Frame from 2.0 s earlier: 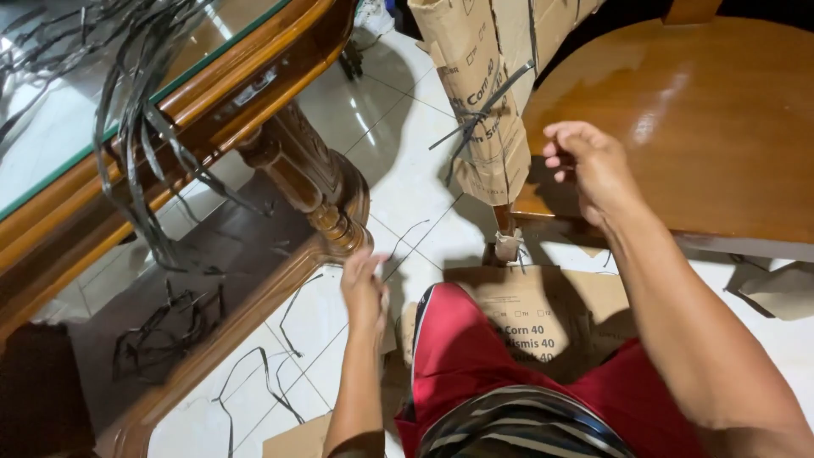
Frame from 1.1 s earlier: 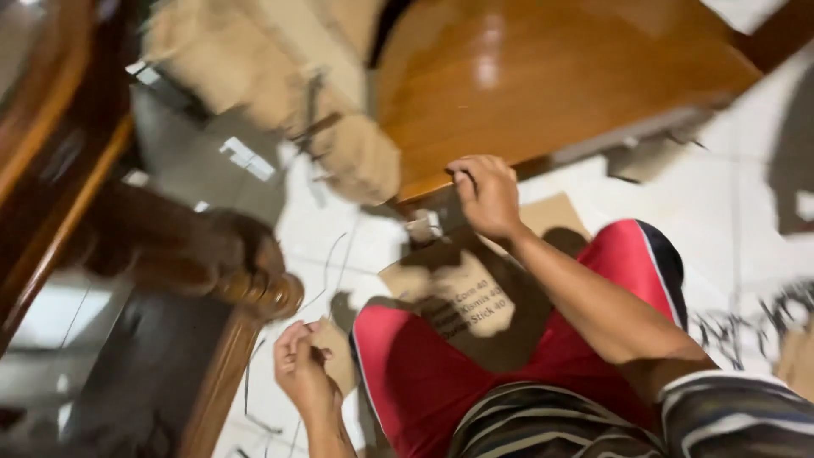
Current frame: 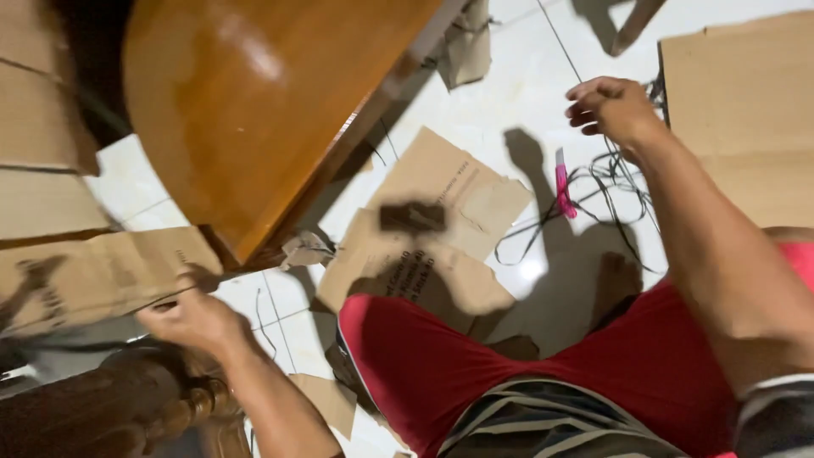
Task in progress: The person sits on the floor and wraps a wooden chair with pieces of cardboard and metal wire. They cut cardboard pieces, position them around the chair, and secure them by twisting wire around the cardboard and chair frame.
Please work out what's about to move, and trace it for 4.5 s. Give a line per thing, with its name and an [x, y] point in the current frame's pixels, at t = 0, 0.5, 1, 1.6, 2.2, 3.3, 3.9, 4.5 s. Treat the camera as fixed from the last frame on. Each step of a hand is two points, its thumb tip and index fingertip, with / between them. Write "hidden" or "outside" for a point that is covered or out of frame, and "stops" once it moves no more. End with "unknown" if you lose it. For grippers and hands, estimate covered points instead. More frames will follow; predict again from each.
left hand: [182, 273]/[161, 284] [160, 306]/[149, 324] [294, 283]/[277, 289] [362, 282]/[350, 278] [337, 291]/[327, 288] [326, 291]/[326, 298] [262, 373]/[281, 372] outside
right hand: [584, 95]/[571, 101] [536, 199]/[537, 189] [489, 198]/[491, 185] [443, 239]/[436, 234] [443, 254]/[442, 236] [452, 247]/[439, 222] [453, 249]/[434, 219] [455, 249]/[440, 224]

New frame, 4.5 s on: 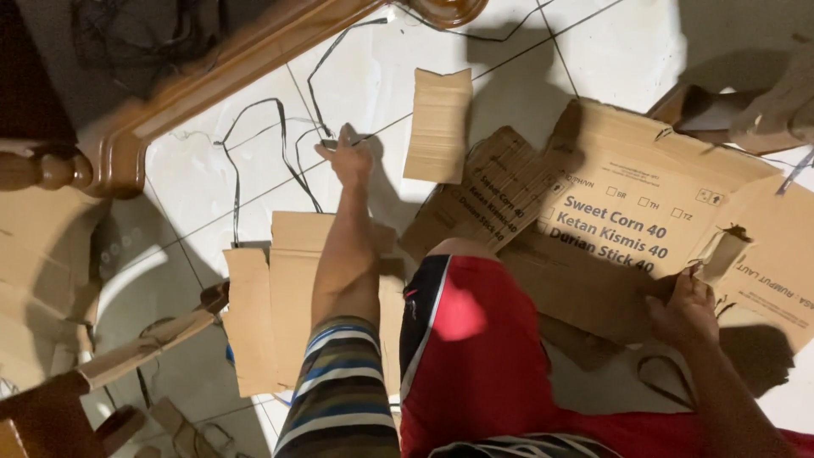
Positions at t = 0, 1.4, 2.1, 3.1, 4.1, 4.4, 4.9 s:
short black tie strip: [313, 81] outside outside outside outside outside outside
left hand: [356, 147]/[344, 128] outside outside outside unknown
right hand: [647, 300]/[682, 278] outside outside outside outside outside outside

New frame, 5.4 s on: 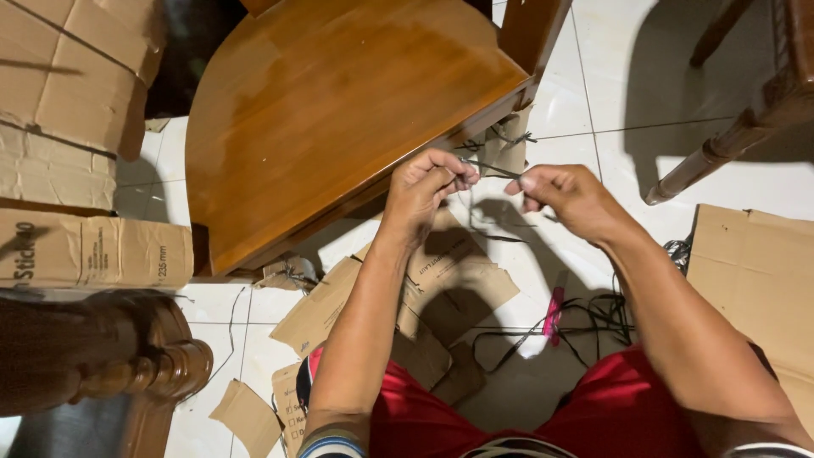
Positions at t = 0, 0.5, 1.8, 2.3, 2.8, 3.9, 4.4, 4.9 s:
short black tie strip: [496, 170] [519, 165] [534, 124] [523, 126] [508, 147] [499, 182] [515, 236] [489, 218]
left hand: [454, 168]/[460, 164] [439, 181]/[430, 150] [500, 97]/[515, 88] [514, 123]/[495, 78] [496, 116]/[491, 91] [459, 181]/[468, 185] [518, 240]/[513, 231] [479, 230]/[487, 234]
right hand: [523, 184]/[513, 195] [548, 173]/[547, 183] [550, 149]/[526, 156] [543, 152]/[525, 167] [515, 178]/[523, 188] [531, 204]/[526, 203] [520, 238]/[518, 242] [547, 306]/[566, 317]

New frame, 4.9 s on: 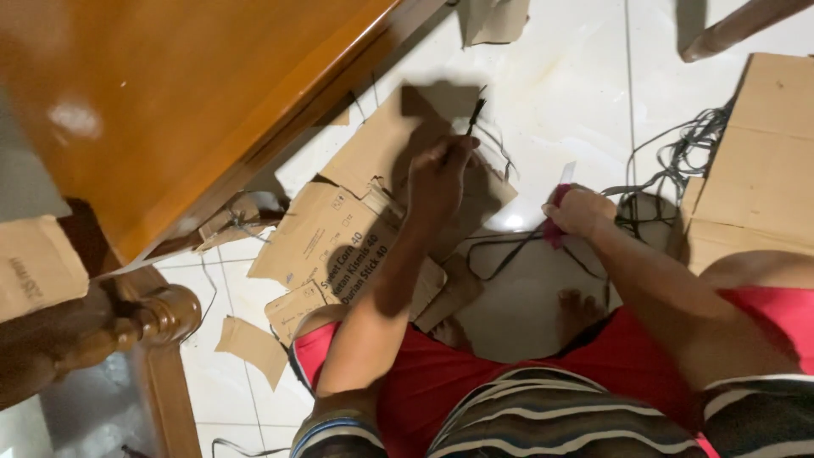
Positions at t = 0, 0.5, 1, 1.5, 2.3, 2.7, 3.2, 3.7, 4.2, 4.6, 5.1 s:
pink utility knife: [560, 204] [573, 127] [556, 94] [527, 144] [531, 147] [515, 128] [526, 109] outside outside outside outside
short black tie strip: [481, 125] [473, 114] [469, 109] [458, 102] [459, 106] [466, 99] [474, 95] [301, 62] [264, 82] [368, 16] outside
left hand: [468, 145]/[479, 147] [447, 127]/[451, 118] [455, 122]/[454, 136] [457, 118]/[457, 125] [464, 119]/[469, 136] [474, 122]/[480, 140] [456, 129]/[461, 137] [330, 87]/[348, 70] [278, 111]/[310, 112] [333, 50]/[360, 60] outside
right hand: [549, 208]/[569, 216] [584, 153]/[591, 139] [573, 123]/[544, 110] [541, 177]/[531, 151] [539, 174]/[536, 146] [528, 158]/[527, 128] [537, 134]/[540, 94] [418, 28]/outside [283, 1]/outside outside outside

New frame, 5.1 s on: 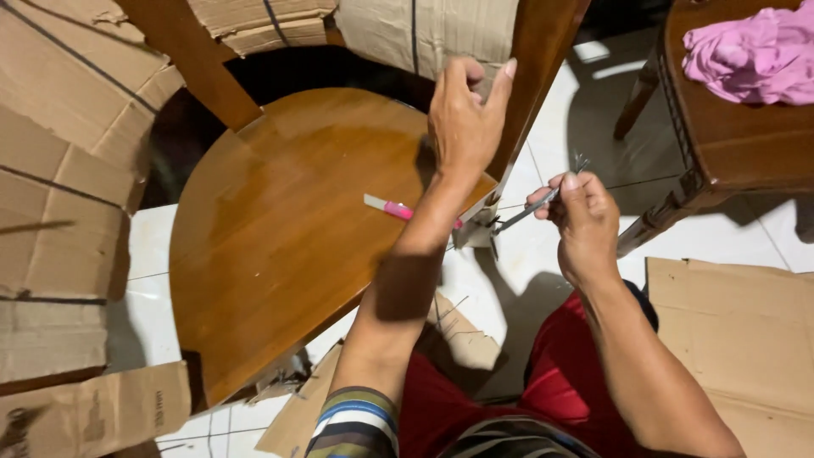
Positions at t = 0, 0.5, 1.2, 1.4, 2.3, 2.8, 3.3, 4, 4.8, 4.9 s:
short black tie strip: [534, 206] [521, 185] [517, 156] [516, 157] [484, 50] [507, 84] [498, 11] [471, 167] [474, 134] [474, 129]
left hand: [510, 70]/[482, 81] [520, 43]/[487, 28] [503, 51]/[477, 3] [513, 57]/[468, 7] [473, 56]/[480, 35] [485, 29]/[484, 22] [490, 30]/outside [495, 9]/outside [487, 20]/[490, 14] [485, 22]/[464, 25]
right hand: [566, 176]/[554, 188] [549, 154]/[540, 167] [518, 60]/[508, 76] [510, 46]/[503, 74] [495, 52]/[476, 49] [534, 109]/[519, 100] [550, 128]/[535, 118] [543, 139]/[535, 122] [545, 159]/[538, 144] [543, 161]/[538, 144]

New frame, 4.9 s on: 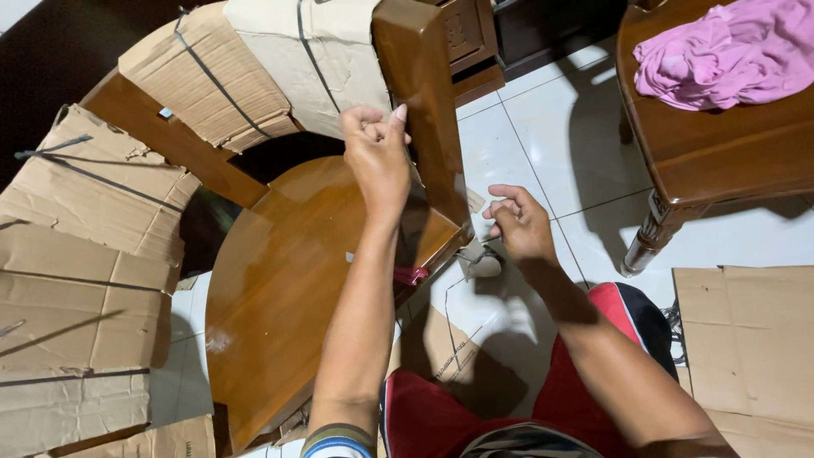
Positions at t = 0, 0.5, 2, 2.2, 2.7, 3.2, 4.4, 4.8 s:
short black tie strip: [416, 194] [415, 175] [432, 208] [436, 207] [447, 210] [470, 192] [472, 193] [493, 247]
wooden chair partly wrapped in cardboard: [312, 271] [312, 271] [312, 271] [312, 271] [305, 271] [316, 265] [324, 263] [314, 293]
left hand: [399, 110]/[382, 116] [396, 99]/[381, 111] [401, 103]/[369, 79] [442, 109]/[372, 78] [420, 129]/[361, 79] [445, 103]/[381, 78] [433, 109]/[378, 75] [441, 170]/[401, 139]
right hand: [497, 207]/[491, 192] [409, 209]/[406, 200] [445, 204]/[457, 156] [450, 200]/[455, 161] [443, 137]/[431, 126] [403, 49]/[379, 94] [552, 90]/[541, 81] [567, 96]/[553, 83]

